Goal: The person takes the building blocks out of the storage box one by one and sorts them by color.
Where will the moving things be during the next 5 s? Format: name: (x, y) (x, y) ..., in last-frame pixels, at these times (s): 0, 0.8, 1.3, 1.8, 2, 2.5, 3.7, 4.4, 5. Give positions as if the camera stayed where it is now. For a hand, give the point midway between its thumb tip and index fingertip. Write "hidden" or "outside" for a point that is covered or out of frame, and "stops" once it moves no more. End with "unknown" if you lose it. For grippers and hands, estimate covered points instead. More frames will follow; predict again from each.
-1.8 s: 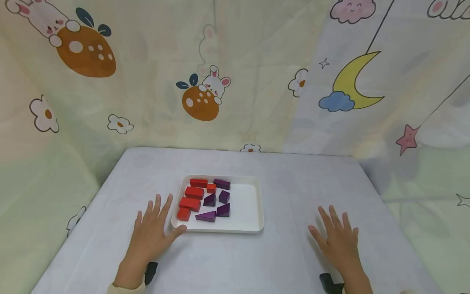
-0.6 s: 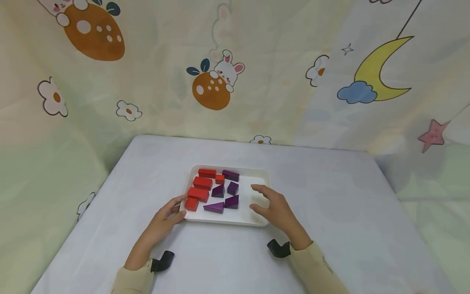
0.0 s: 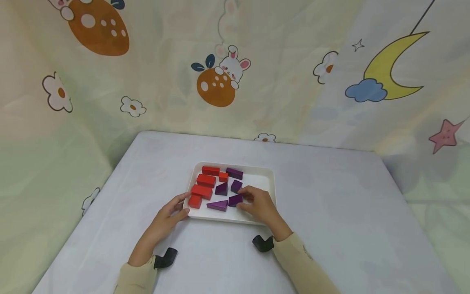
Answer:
purple trapezoid block: (235, 200) (275, 178) (290, 177) stops
long purple wedge block: (218, 206) (218, 206) (218, 206) (218, 206) (218, 206) (218, 206) (218, 205) (248, 195) (290, 180)
right hand: (239, 201) (280, 177) (296, 175) (298, 176) (297, 173) (267, 183) (220, 208) (252, 197) (297, 183)

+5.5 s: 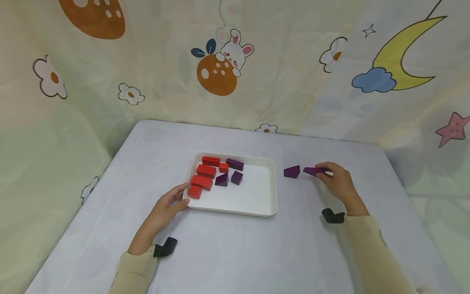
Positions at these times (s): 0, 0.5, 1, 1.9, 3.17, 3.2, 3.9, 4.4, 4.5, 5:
small purple block: (236, 177) (236, 177) (236, 177) (237, 177) (313, 172) (316, 172) (330, 175) stops
right hand: (319, 172) (318, 171) (283, 169) (239, 178) (317, 172) (319, 172) (335, 174) (338, 172) (336, 170) (292, 168)

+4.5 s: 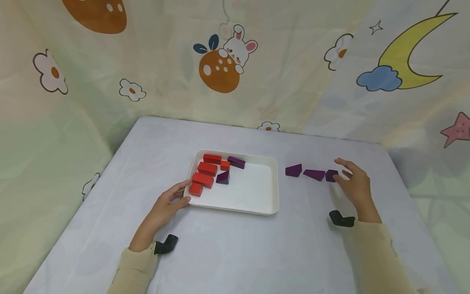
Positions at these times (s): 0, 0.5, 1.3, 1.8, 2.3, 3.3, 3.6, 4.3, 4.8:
purple trapezoid block: (223, 177) (223, 177) (223, 177) (224, 177) (241, 173) (339, 173) (351, 172) (348, 178) (348, 178)
right hand: (338, 169) (295, 167) (238, 177) (226, 177) (246, 173) (347, 169) (359, 168) (359, 168) (322, 154)

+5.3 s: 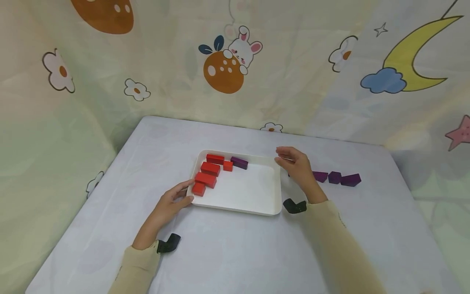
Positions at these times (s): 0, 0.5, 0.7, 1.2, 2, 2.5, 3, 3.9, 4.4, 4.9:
long purple block: (239, 163) (239, 163) (239, 163) (245, 162) (310, 167) (363, 173) (375, 179) (370, 184) stops
right hand: (279, 154) (250, 159) (245, 163) (251, 161) (317, 168) (371, 172) (385, 178) (370, 167) (314, 159) (268, 158)

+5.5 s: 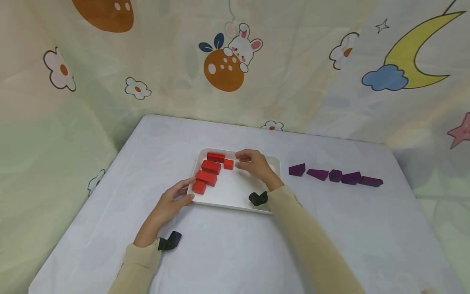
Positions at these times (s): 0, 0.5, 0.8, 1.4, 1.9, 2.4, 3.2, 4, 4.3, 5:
small red cube: (228, 164) (229, 163) (237, 162) (284, 171) (297, 183) stops
short red block: (199, 187) (199, 187) (199, 187) (199, 187) (199, 187) (199, 187) (199, 187) (198, 187) (199, 187) (233, 184)
right hand: (237, 161) (231, 164) (239, 162) (287, 171) (300, 183) (301, 182) (228, 189) (202, 188) (201, 189) (235, 185)

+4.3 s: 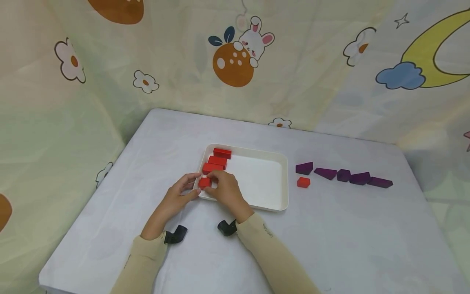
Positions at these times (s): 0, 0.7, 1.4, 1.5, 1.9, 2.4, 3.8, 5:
short red block: (205, 183) (239, 181) (299, 177) (308, 176) (320, 181) (319, 185) stops
right hand: (207, 184) (242, 182) (303, 177) (312, 177) (326, 181) (326, 182) (227, 174) (227, 171)

